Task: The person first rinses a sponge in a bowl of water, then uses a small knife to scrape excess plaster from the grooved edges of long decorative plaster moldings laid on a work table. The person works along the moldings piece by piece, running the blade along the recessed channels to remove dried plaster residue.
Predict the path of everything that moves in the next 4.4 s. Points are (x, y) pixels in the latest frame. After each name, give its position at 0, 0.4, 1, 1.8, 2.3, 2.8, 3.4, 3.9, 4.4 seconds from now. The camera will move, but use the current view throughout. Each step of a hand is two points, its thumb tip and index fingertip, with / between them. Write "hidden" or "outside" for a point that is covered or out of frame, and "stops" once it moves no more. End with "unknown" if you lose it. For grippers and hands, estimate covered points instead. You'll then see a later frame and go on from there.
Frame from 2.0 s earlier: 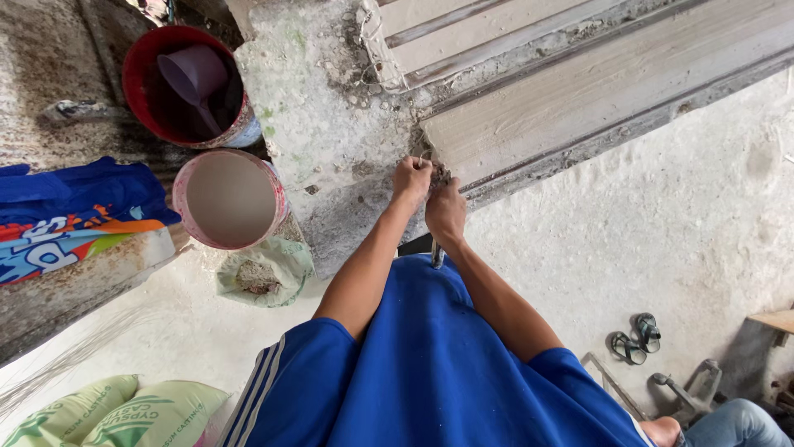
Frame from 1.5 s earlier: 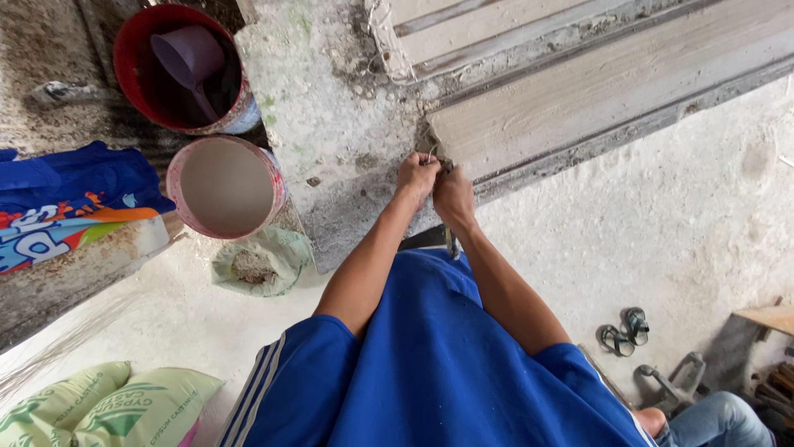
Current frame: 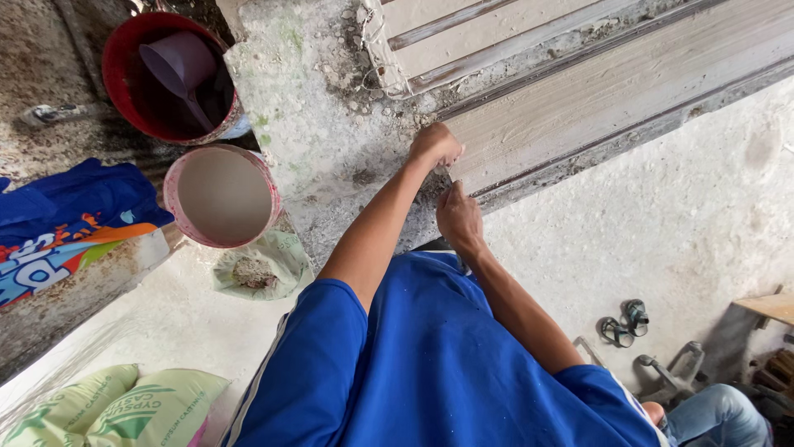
small metal utility knife: (457, 216) (461, 215) (456, 211) (455, 206) (450, 204) (463, 207) (474, 185) (460, 194) (462, 190)
left hand: (459, 151)/(445, 160) (460, 153)/(453, 160) (442, 176)/(437, 180) (437, 170)/(437, 170) (436, 161)/(437, 161) (433, 159)/(434, 162) (446, 175)/(447, 183) (450, 188)/(448, 187) (447, 177)/(448, 180)
right hand: (446, 189)/(451, 195) (438, 181)/(443, 181) (451, 179)/(456, 187) (439, 171)/(451, 174) (436, 165)/(449, 170) (441, 166)/(456, 168) (455, 145)/(456, 156) (438, 156)/(450, 156) (440, 153)/(448, 159)

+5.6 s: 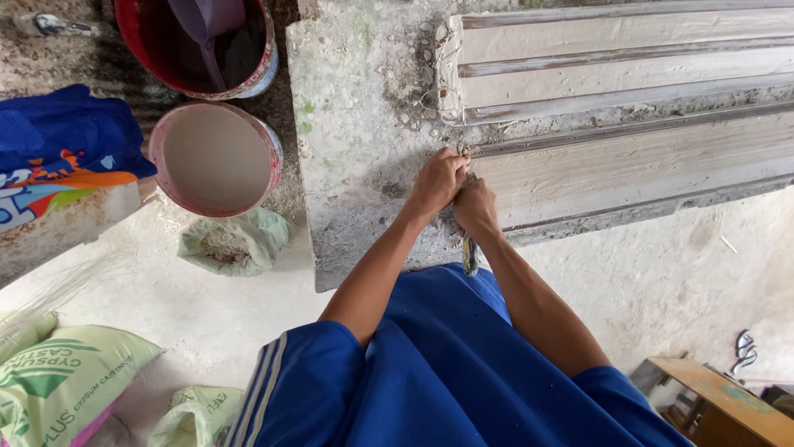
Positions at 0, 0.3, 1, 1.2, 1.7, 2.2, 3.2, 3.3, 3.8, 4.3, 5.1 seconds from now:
small metal utility knife: (470, 227) (473, 224) (531, 237) (511, 284) (447, 255) (447, 196) (519, 177) (513, 164) (514, 146) (492, 154) (502, 156)
left hand: (467, 166)/(468, 161) (463, 162)/(462, 163) (455, 197)/(457, 152) (445, 180)/(451, 156) (435, 177)/(455, 162) (431, 168)/(448, 161) (443, 174)/(438, 167) (423, 173)/(416, 165) (427, 168)/(423, 139) (425, 167)/(426, 141) (426, 167)/(431, 141)
right hand: (457, 182)/(463, 195) (458, 185)/(465, 187) (519, 208)/(520, 207) (496, 264)/(497, 240) (437, 241)/(443, 218) (426, 215)/(428, 203) (522, 185)/(514, 167) (529, 177)/(523, 170) (511, 154)/(513, 145) (509, 152)/(510, 154) (522, 158)/(487, 152)

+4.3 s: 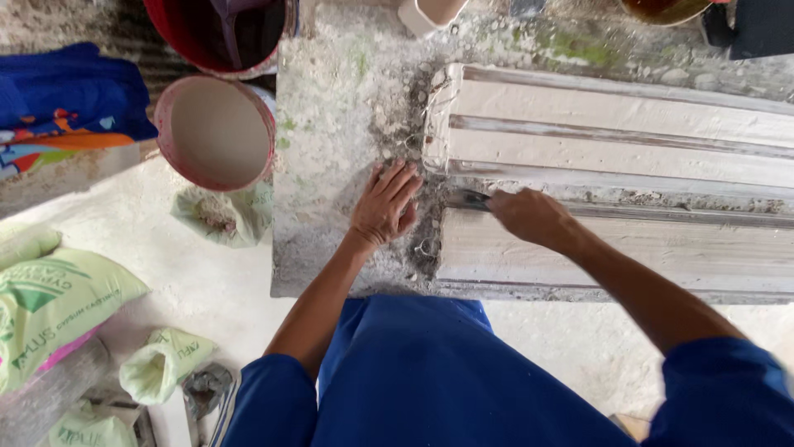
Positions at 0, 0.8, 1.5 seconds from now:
small metal utility knife: (486, 202) (492, 211) (499, 235)
left hand: (412, 204)/(419, 178) (413, 204)/(423, 179) (437, 224)/(445, 195)
right hand: (503, 206)/(505, 207) (511, 218)/(478, 203) (501, 243)/(502, 254)

